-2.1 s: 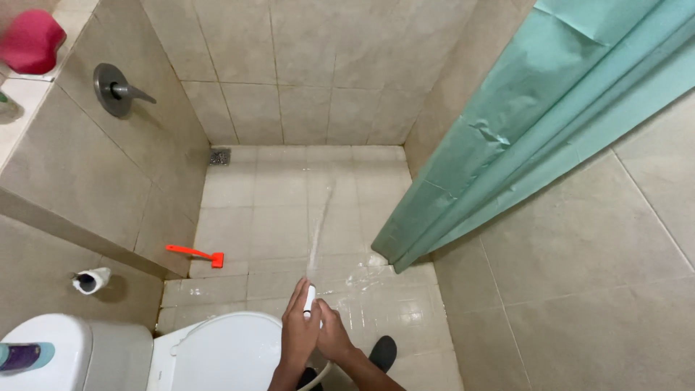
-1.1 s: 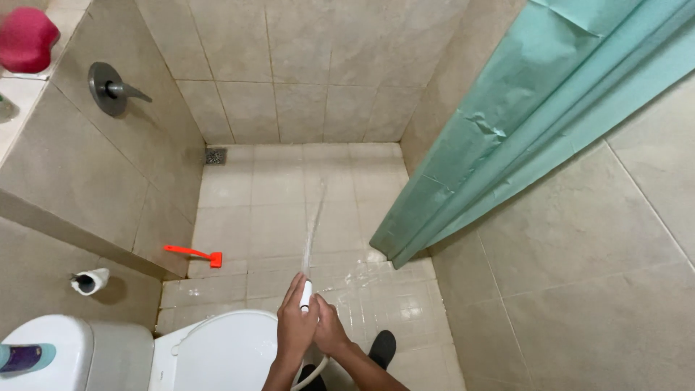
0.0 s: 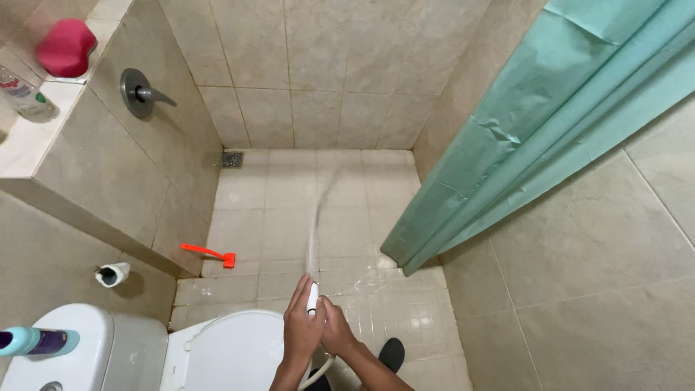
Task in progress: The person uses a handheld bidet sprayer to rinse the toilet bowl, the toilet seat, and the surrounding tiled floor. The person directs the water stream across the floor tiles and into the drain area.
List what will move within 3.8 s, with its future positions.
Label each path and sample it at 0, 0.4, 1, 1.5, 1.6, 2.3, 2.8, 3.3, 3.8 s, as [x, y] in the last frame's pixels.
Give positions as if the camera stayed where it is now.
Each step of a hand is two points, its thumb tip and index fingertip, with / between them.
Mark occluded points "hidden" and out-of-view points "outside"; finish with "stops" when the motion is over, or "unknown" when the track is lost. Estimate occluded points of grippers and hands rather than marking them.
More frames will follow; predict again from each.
white handheld bidet sprayer: [313, 300] [296, 303] [315, 296] [294, 300] [303, 298] [296, 300] [317, 300] [329, 296] [305, 298]
left hand: [318, 300]/[309, 278] [302, 302]/[290, 282] [321, 297]/[311, 274] [301, 300]/[287, 278] [309, 300]/[296, 276] [304, 300]/[290, 279] [322, 302]/[314, 276] [336, 298]/[331, 274] [310, 300]/[300, 279]
right hand: [312, 313]/[312, 308] [296, 317]/[299, 316] [315, 306]/[312, 305] [294, 314]/[294, 313] [301, 312]/[300, 310] [297, 313]/[297, 310] [310, 315]/[310, 308] [321, 308]/[323, 305] [299, 312]/[298, 306]

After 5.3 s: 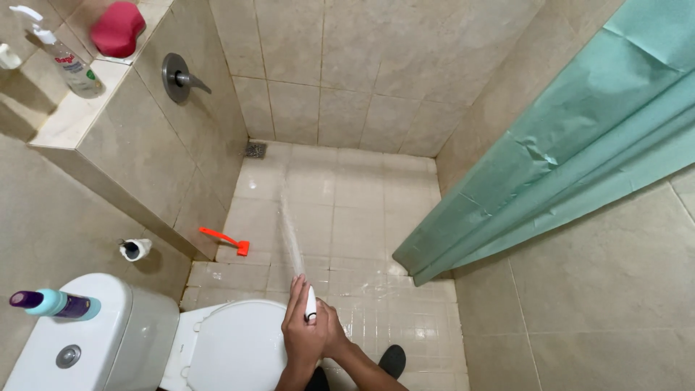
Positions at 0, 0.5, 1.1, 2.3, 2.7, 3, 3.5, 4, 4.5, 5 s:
white handheld bidet sprayer: [311, 303] [353, 301] [325, 301] [358, 291] [358, 290] [357, 291] stops
left hand: [317, 305]/[308, 282] [358, 304]/[358, 280] [331, 300]/[324, 277] [363, 293]/[358, 275] [362, 293]/[360, 273] [361, 294]/[359, 273] [357, 296]/[353, 274] [354, 297]/[348, 275] [359, 300]/[358, 277] [358, 298]/[356, 275]
right hand: [302, 318]/[304, 310] [336, 311]/[341, 299] [309, 320]/[315, 308] [351, 306]/[354, 296] stops

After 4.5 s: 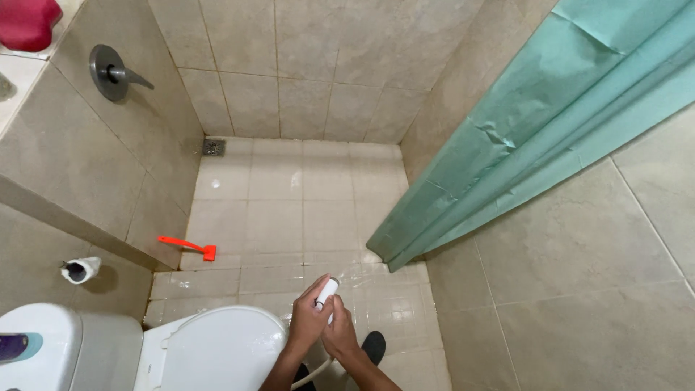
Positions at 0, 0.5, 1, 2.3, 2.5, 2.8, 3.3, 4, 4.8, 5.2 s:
white handheld bidet sprayer: [326, 293] [325, 293] [322, 294] [313, 297] [313, 299] [308, 301] [318, 297] [318, 297] [311, 295] [299, 293]
left hand: [331, 298]/[328, 274] [330, 296]/[326, 273] [326, 298]/[320, 276] [320, 302]/[310, 280] [319, 303]/[308, 281] [317, 303]/[304, 281] [325, 301]/[315, 279] [326, 301]/[315, 281] [319, 299]/[306, 279] [311, 297]/[292, 278]
right hand: [324, 305]/[324, 302] [323, 305]/[323, 299] [320, 310]/[322, 302] [314, 310]/[311, 306] [313, 310]/[309, 307] [306, 317]/[307, 305] [316, 313]/[315, 308] [314, 310]/[311, 306] [309, 307]/[305, 306] [297, 310]/[291, 299]

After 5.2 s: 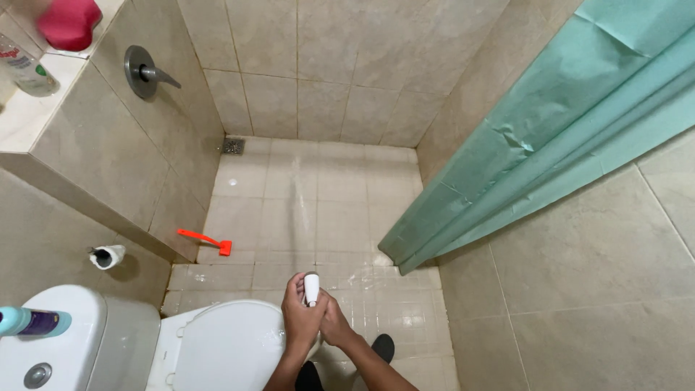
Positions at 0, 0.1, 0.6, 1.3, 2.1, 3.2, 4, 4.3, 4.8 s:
white handheld bidet sprayer: [312, 289] [313, 288] [328, 286] [329, 289] [324, 286] [335, 285] [325, 283] [346, 302] [348, 316]
left hand: [323, 293]/[305, 274] [322, 293]/[308, 274] [332, 289]/[322, 271] [338, 293]/[321, 269] [334, 293]/[316, 269] [344, 293]/[331, 268] [333, 290]/[320, 265] [354, 303]/[344, 278] [358, 320]/[346, 297]
right hand: [309, 305]/[303, 295] [308, 306]/[304, 294] [319, 299]/[324, 285] [330, 297]/[325, 301] [319, 298]/[315, 295] [326, 297]/[325, 295] [326, 291]/[319, 296] [344, 307]/[340, 312] [342, 329]/[343, 328]

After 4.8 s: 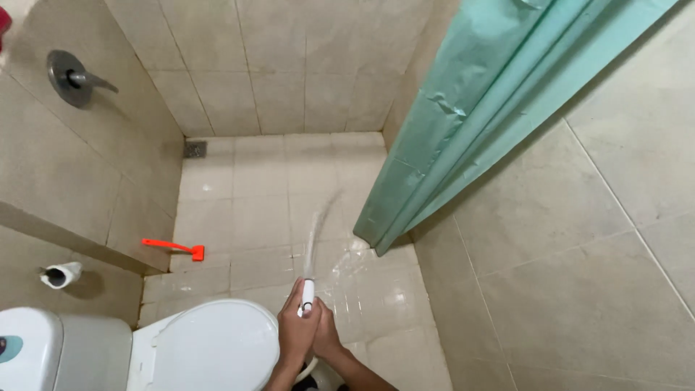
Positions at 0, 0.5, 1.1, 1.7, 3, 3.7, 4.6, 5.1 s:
white handheld bidet sprayer: [307, 296] [331, 335] [349, 353] outside outside outside outside outside
left hand: [316, 298]/[302, 278] [339, 340]/[328, 315] [355, 366]/[355, 336] outside/[359, 384] outside outside outside outside
right hand: [304, 310]/[305, 309] [323, 350]/[323, 349] [341, 365]/[339, 364] outside outside outside outside outside

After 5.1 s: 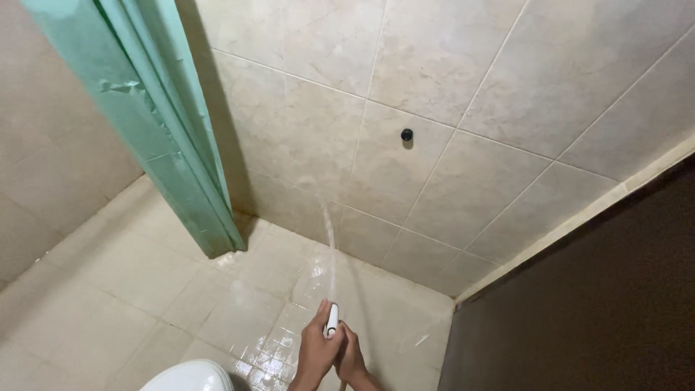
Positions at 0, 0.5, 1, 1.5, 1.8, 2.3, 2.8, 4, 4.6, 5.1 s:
white handheld bidet sprayer: [331, 319] [339, 342] [308, 351] [339, 345] [327, 351] [269, 371] [261, 366] [229, 333] [211, 344] [176, 357]
left hand: [338, 323]/[327, 301] [347, 342]/[338, 326] [315, 348]/[301, 334] [345, 345]/[334, 330] [336, 352]/[322, 337] [276, 368]/[258, 357] [267, 362]/[253, 350] [231, 326]/[219, 316] [211, 339]/[200, 332] [178, 352]/[167, 343]
right hand: [334, 328]/[330, 335] [343, 349]/[334, 357] [311, 358]/[305, 364] [340, 354]/[336, 363] [331, 358]/[328, 369] [278, 373]/[275, 387] [267, 380]/[261, 374] [237, 339]/[233, 334] [221, 353]/[213, 347] [189, 362]/[188, 361]

